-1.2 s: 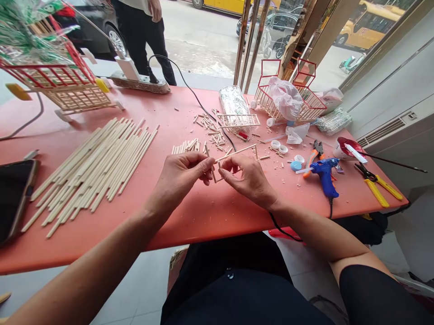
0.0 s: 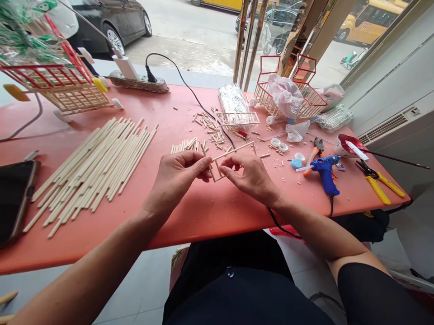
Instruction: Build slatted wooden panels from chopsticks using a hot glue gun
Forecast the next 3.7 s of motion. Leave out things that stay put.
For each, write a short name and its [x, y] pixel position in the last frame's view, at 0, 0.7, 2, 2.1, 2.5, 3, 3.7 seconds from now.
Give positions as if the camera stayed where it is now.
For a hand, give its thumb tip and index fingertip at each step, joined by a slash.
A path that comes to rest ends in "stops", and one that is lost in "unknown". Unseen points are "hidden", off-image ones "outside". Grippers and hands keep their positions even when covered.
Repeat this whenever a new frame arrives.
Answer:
rectangular wooden chopstick frame: [233, 161] [228, 158] [226, 154] stops
left hand: [214, 159]/[213, 168] [202, 154]/[201, 161] [212, 166]/[206, 176] [211, 165]/[205, 175] [211, 158]/[206, 167] [208, 162]/[205, 169] [211, 162]/[205, 169]
right hand: [219, 167]/[221, 173] [256, 130]/[256, 138] [244, 137]/[239, 154] [241, 144]/[236, 154] [235, 155]/[234, 162] stops

